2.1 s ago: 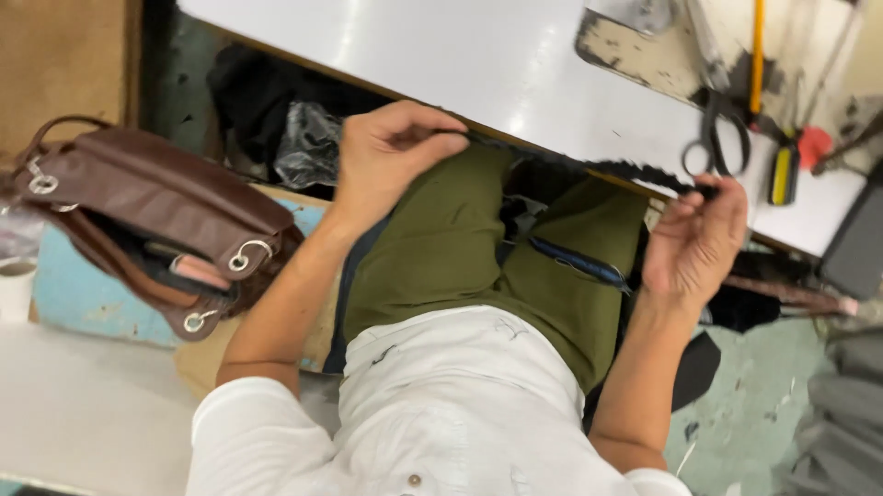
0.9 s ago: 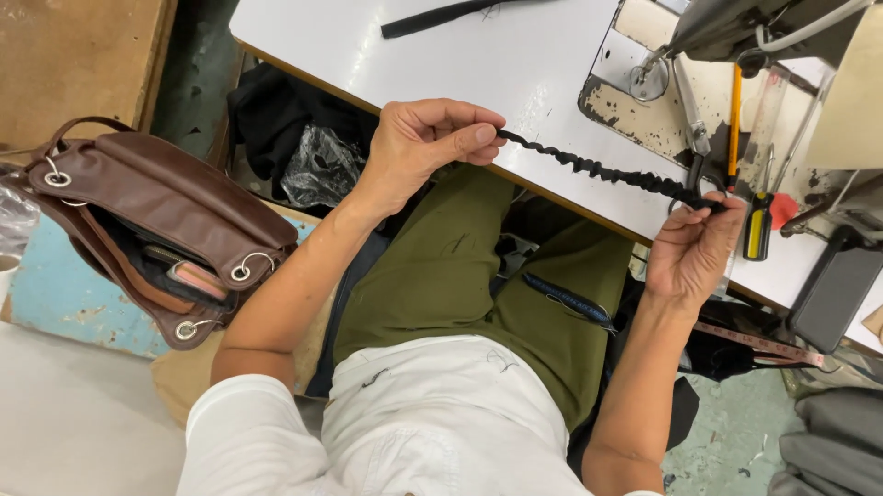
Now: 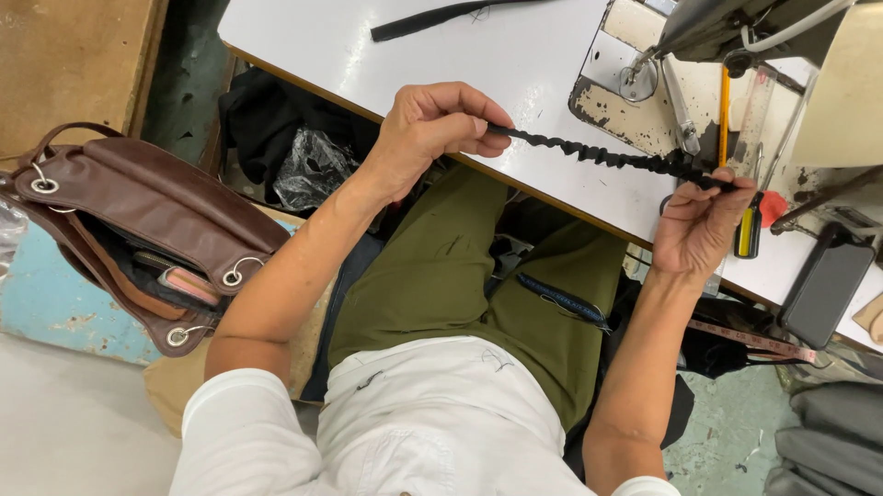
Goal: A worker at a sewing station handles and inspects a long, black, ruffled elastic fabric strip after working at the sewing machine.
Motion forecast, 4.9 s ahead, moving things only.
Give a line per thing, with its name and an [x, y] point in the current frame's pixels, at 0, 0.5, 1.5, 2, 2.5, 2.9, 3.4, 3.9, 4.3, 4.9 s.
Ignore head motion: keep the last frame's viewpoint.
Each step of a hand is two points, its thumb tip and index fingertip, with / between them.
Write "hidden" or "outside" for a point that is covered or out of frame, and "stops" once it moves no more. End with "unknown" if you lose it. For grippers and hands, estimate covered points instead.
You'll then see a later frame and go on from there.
black ruffled elastic fabric strip: [614, 158] [620, 164] [631, 191] [644, 196] [651, 214] [636, 210] [633, 222] stops
left hand: [484, 125]/[507, 122] [496, 127]/[505, 128] [508, 184]/[524, 166] [507, 177]/[515, 169] [497, 187]/[515, 174] [500, 189]/[515, 162] [493, 187]/[499, 176] [495, 190]/[503, 178] [496, 202]/[508, 185] [508, 195]/[513, 181]
right hand: [741, 193]/[745, 183] [737, 197]/[739, 188] [750, 196]/[750, 186] [782, 224]/[776, 214] [797, 253]/[790, 245] [788, 245]/[788, 238] [778, 269]/[770, 269] [768, 277]/[769, 277] [776, 272]/[768, 269] [775, 265]/[773, 259]

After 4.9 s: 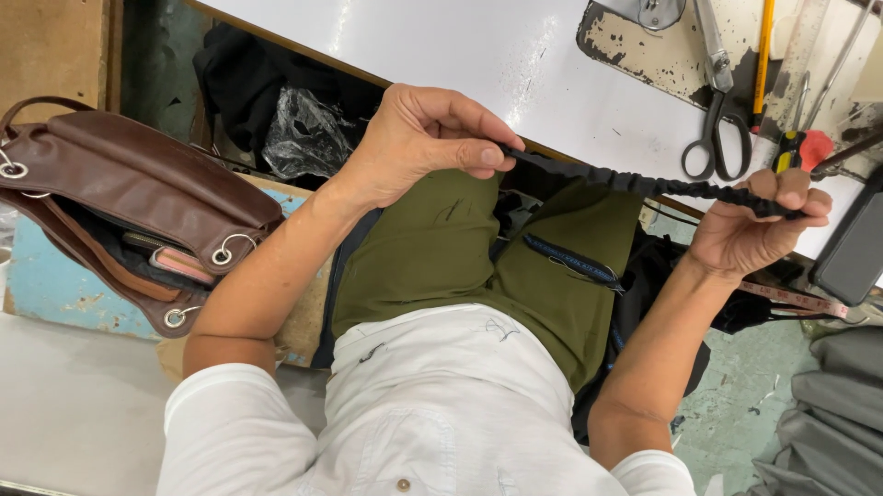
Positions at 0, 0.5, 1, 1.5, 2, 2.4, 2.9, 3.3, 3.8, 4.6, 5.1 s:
black ruffled elastic fabric strip: [651, 185] [653, 180] [680, 160] [673, 148] [670, 145] [671, 149] [654, 150] [654, 145] [644, 126] [655, 128] [652, 141]
left hand: [503, 159]/[509, 141] [510, 152]/[516, 130] [510, 140]/[526, 115] [539, 151]/[546, 128] [527, 159]/[533, 141] [517, 162]/[523, 147] [496, 164]/[499, 141] [501, 158]/[503, 134] [512, 141]/[511, 124] [514, 143]/[514, 133] [521, 165]/[528, 117]
right hand: [816, 220]/[815, 213] [815, 221]/[818, 211] [870, 204]/[872, 194] [822, 168]/[835, 149] [807, 150]/[812, 135] [805, 154]/[801, 139] [797, 153]/[796, 137] [793, 145]/[791, 129] [786, 123]/[789, 105] [786, 129]/[790, 112] [797, 140]/[798, 117]

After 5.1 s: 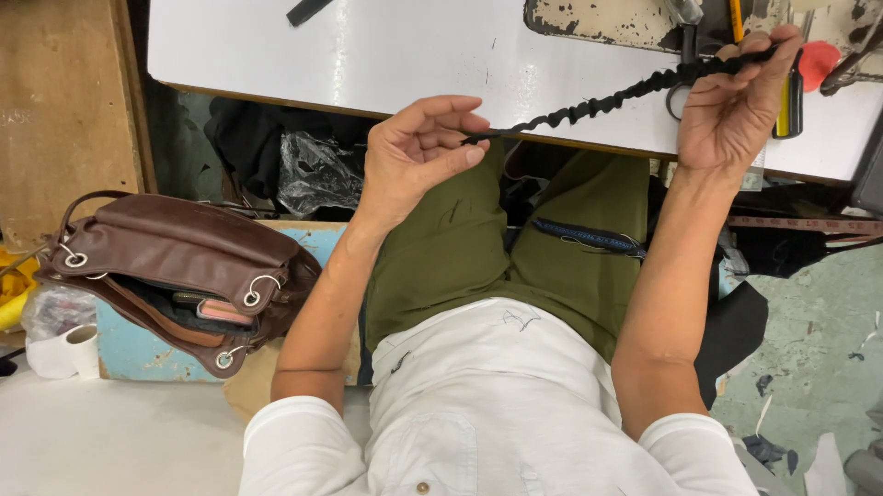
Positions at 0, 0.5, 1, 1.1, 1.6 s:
black ruffled elastic fabric strip: [621, 96] [627, 105] stops
left hand: [480, 154]/[475, 107] [470, 158]/[480, 150] [472, 166]/[479, 163] [474, 172]/[478, 164] [477, 180]/[482, 177]

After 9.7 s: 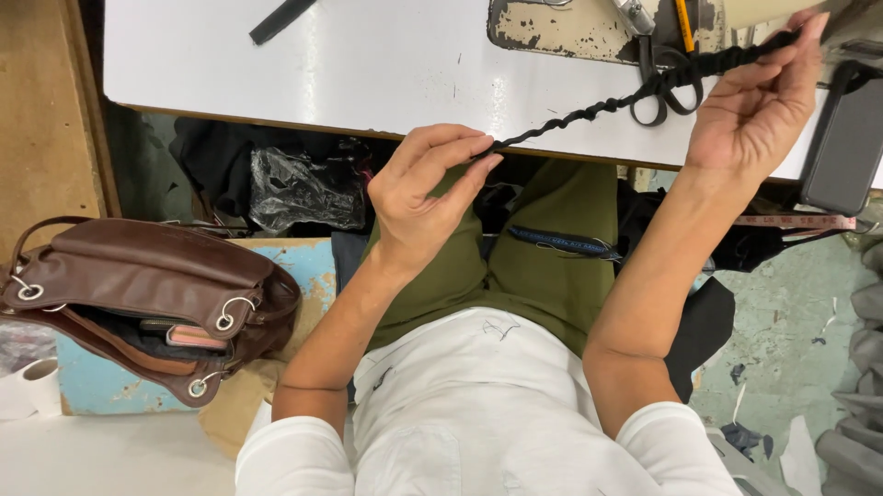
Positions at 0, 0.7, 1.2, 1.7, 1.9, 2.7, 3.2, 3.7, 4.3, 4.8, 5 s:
black ruffled elastic fabric strip: [643, 91] [621, 108] [613, 110] [609, 123] [606, 122] [602, 120] [600, 125] [578, 113] [560, 113] [566, 120] [578, 109]
left hand: [493, 153]/[485, 141] [478, 150]/[470, 151] [463, 141]/[458, 147] [474, 164]/[464, 155] [470, 163]/[462, 155] [443, 141]/[457, 142] [453, 146]/[458, 154] [456, 141]/[449, 128] [447, 136]/[446, 133] [440, 152]/[433, 148] [431, 155]/[422, 144]
right hand: [821, 36]/[817, 19] [779, 58]/[777, 51] [774, 65]/[775, 56] [758, 72]/[756, 69] [746, 75]/[747, 73] [752, 91]/[749, 90] [755, 92]/[752, 90] [735, 110]/[739, 97] [716, 110]/[718, 97] [733, 109]/[735, 97] [725, 111]/[727, 95]

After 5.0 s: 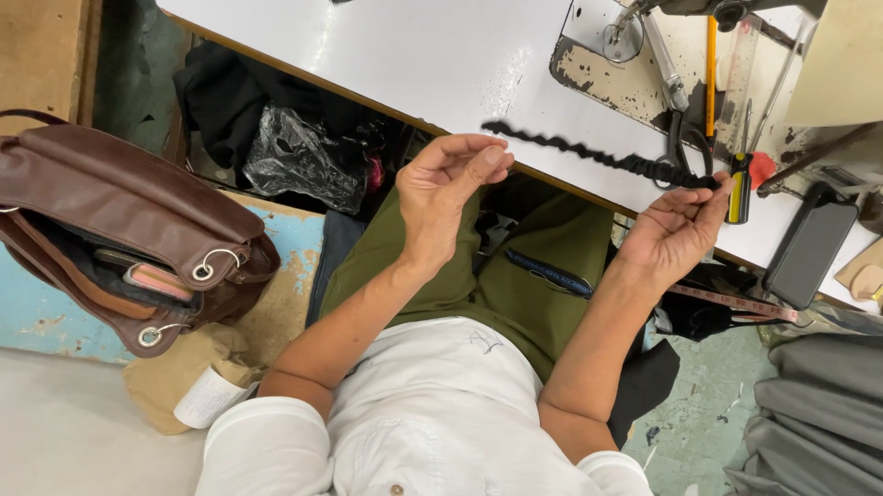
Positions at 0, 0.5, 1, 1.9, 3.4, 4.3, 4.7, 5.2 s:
black ruffled elastic fabric strip: [602, 157] [593, 157] [569, 155] [574, 157] [511, 199] [501, 203] [507, 211] [516, 228]
left hand: [495, 156]/[486, 144] [474, 136]/[467, 134] [446, 114]/[441, 113] [449, 120]/[452, 120] [480, 109]/[471, 97] [444, 106]/[444, 99] [459, 143]/[442, 110] [459, 183]/[455, 137]
right hand: [728, 194]/[730, 181] [729, 194]/[730, 181] [711, 194]/[709, 183] [694, 201]/[696, 197] [542, 311]/[545, 293] [552, 313]/[553, 297] [562, 313]/[565, 301] [585, 304]/[587, 296]

